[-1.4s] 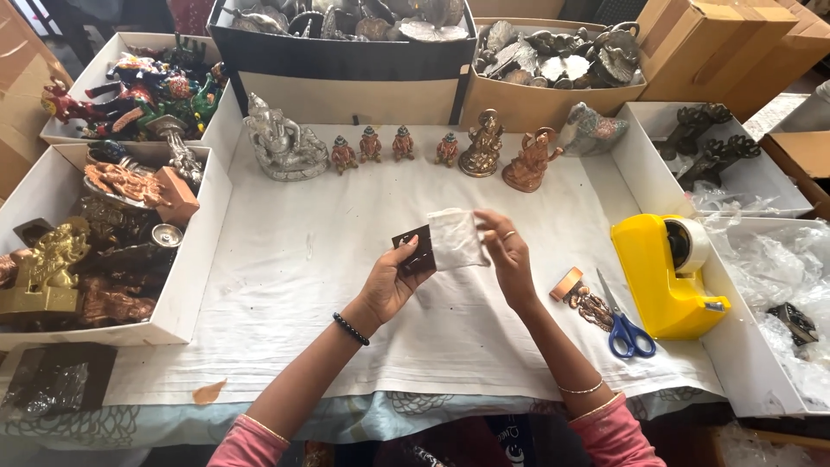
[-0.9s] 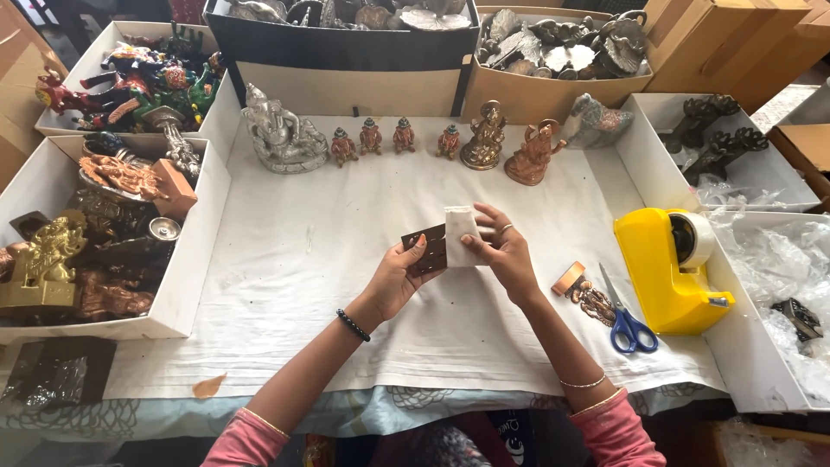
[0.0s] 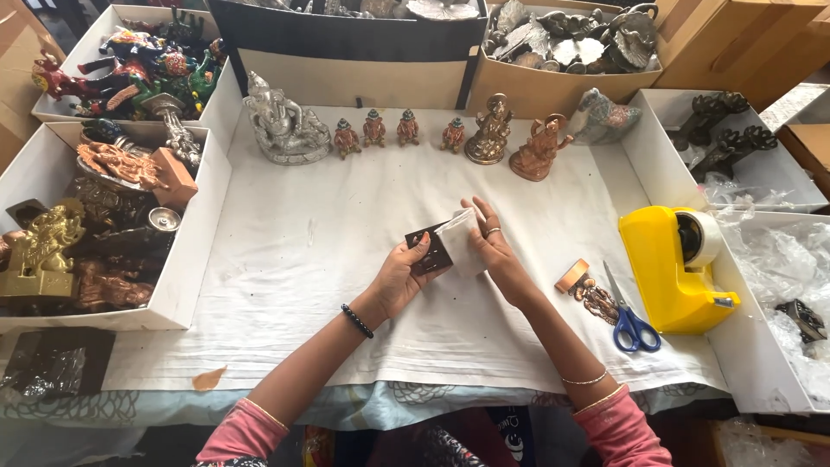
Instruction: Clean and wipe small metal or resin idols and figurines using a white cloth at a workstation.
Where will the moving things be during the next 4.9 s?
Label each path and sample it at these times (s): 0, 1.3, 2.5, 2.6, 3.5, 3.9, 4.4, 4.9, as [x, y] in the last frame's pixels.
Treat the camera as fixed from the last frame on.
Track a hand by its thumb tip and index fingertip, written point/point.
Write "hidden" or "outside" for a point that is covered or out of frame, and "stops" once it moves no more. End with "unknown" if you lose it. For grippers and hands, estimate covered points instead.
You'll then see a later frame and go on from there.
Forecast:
dark brown rectangular idol: [433, 249] [447, 250] [456, 244] [457, 243] [442, 242] [448, 251] [458, 254] [445, 240]
small white cloth: [460, 235] [474, 240] [496, 236] [499, 244] [468, 226] [475, 228] [496, 236] [458, 204]
left hand: [423, 233]/[441, 238] [447, 257]/[451, 240] [443, 252]/[448, 242] [439, 250]/[445, 240] [431, 243]/[434, 239] [441, 250]/[444, 243] [448, 259]/[450, 249] [431, 242]/[433, 238]
right hand: [475, 225]/[468, 201] [480, 232]/[471, 211] [499, 216]/[483, 226] [500, 211]/[482, 222] [474, 234]/[480, 226] [479, 217]/[467, 207] [513, 206]/[482, 230] [467, 230]/[470, 207]

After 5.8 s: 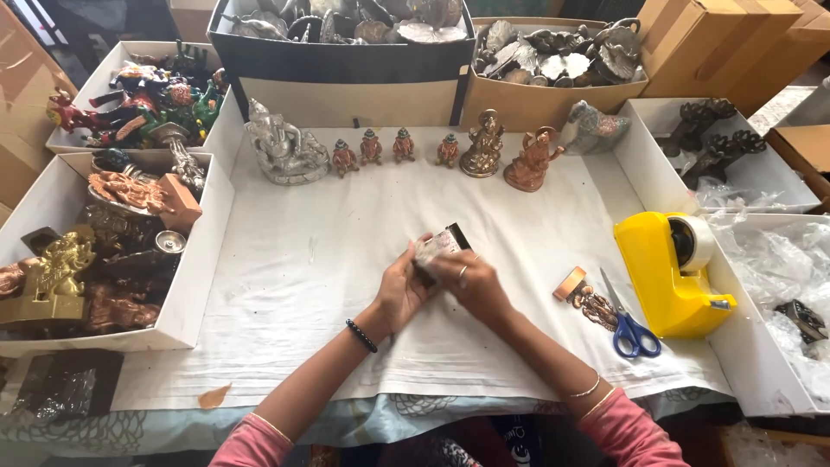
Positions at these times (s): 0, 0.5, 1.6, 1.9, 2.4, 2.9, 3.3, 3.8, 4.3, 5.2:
small white cloth: [434, 254] [435, 260] [454, 275] [463, 267] [443, 260] [438, 263] [444, 269] [454, 270] [456, 270] [461, 258]
left hand: [407, 243]/[433, 234] [407, 243]/[434, 232] [424, 250]/[446, 233] [423, 252]/[447, 236] [427, 258]/[453, 244] [424, 254]/[453, 244] [425, 253]/[456, 243] [425, 255]/[454, 243] [426, 253]/[452, 242] [422, 248]/[450, 242]
right hand: [443, 277]/[436, 265] [445, 274]/[428, 257] [445, 277]/[444, 263] [454, 267]/[451, 254] [451, 266]/[447, 254] [445, 273]/[442, 258] [446, 274]/[444, 260] [448, 269]/[449, 259] [447, 268]/[449, 258] [455, 261]/[456, 252]

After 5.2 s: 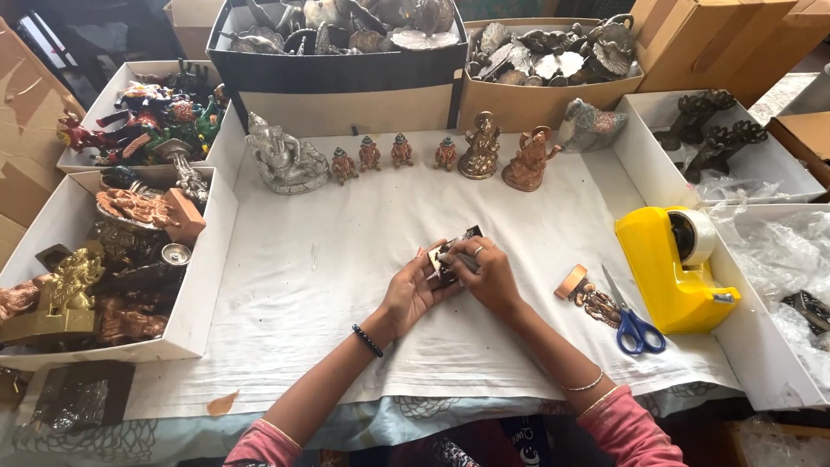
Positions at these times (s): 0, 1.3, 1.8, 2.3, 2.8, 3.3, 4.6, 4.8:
small white cloth: [458, 257] [487, 249] [475, 253] [467, 259] [459, 260] [448, 278] [484, 249] [452, 269]
left hand: [419, 248]/[447, 242] [427, 257]/[442, 242] [427, 255]/[442, 240] [425, 255]/[441, 239] [427, 258]/[439, 239] [424, 252]/[438, 239] [450, 289]/[451, 244] [449, 290]/[452, 244]
right hand: [451, 260]/[453, 251] [472, 251]/[477, 243] [463, 254]/[465, 245] [455, 260]/[456, 250] [446, 262]/[449, 252] [441, 280]/[441, 269] [472, 245]/[473, 237] [453, 265]/[454, 257]

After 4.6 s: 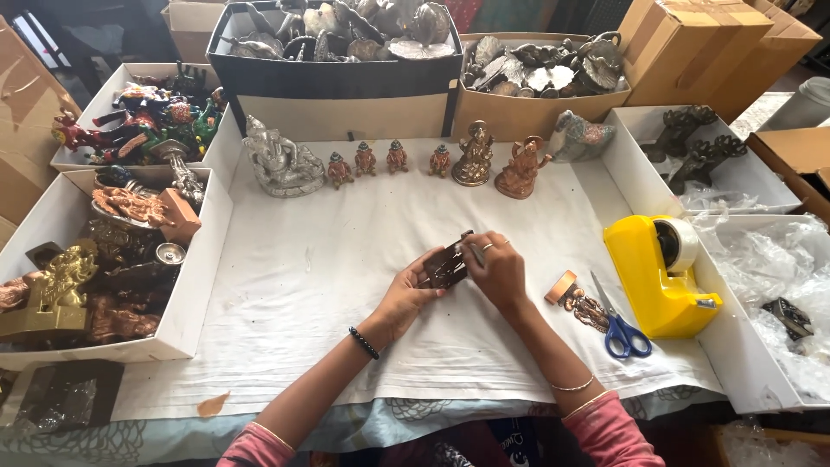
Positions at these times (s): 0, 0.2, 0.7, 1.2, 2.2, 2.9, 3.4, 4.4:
small white cloth: [476, 254] [444, 274] hidden hidden hidden hidden hidden hidden
right hand: [464, 250]/[465, 243] [445, 270]/[446, 262] [438, 278]/[437, 271] [437, 280]/[436, 274] [438, 283]/[438, 277] [444, 272]/[448, 266] [442, 270]/[442, 265] [441, 270]/[440, 265]

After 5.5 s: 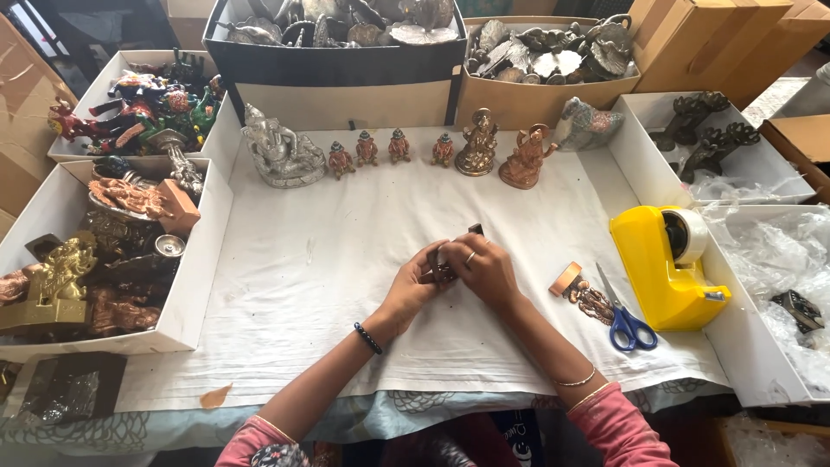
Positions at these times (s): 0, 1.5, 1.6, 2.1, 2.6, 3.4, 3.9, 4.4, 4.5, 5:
small white cloth: hidden [474, 246] [441, 262] [475, 243] [452, 250] [475, 249] [482, 243] [431, 267] [434, 270] hidden
right hand: [449, 256]/[446, 250] [462, 243]/[466, 237] [448, 260]/[450, 253] [466, 239]/[468, 235] [455, 253]/[454, 249] [465, 243]/[466, 239] [470, 239]/[476, 232] [439, 272]/[439, 263] [442, 275]/[438, 263] [440, 277]/[431, 268]

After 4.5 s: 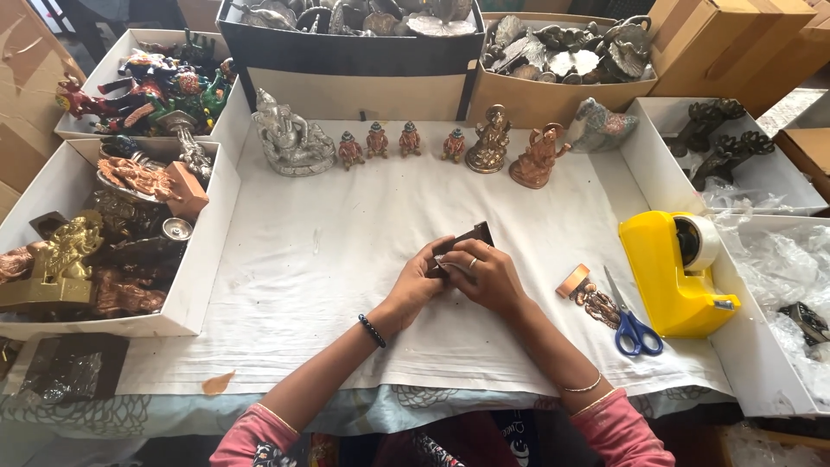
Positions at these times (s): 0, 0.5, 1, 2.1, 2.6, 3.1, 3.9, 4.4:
small white cloth: [442, 265] hidden hidden hidden [491, 243] [468, 245] [485, 243] [482, 244]
right hand: [450, 270]/[446, 258] [448, 273]/[440, 262] [445, 275]/[441, 264] [444, 272]/[442, 262] [482, 239]/[482, 231] [466, 248]/[464, 238] [480, 242]/[479, 231] [476, 245]/[473, 234]

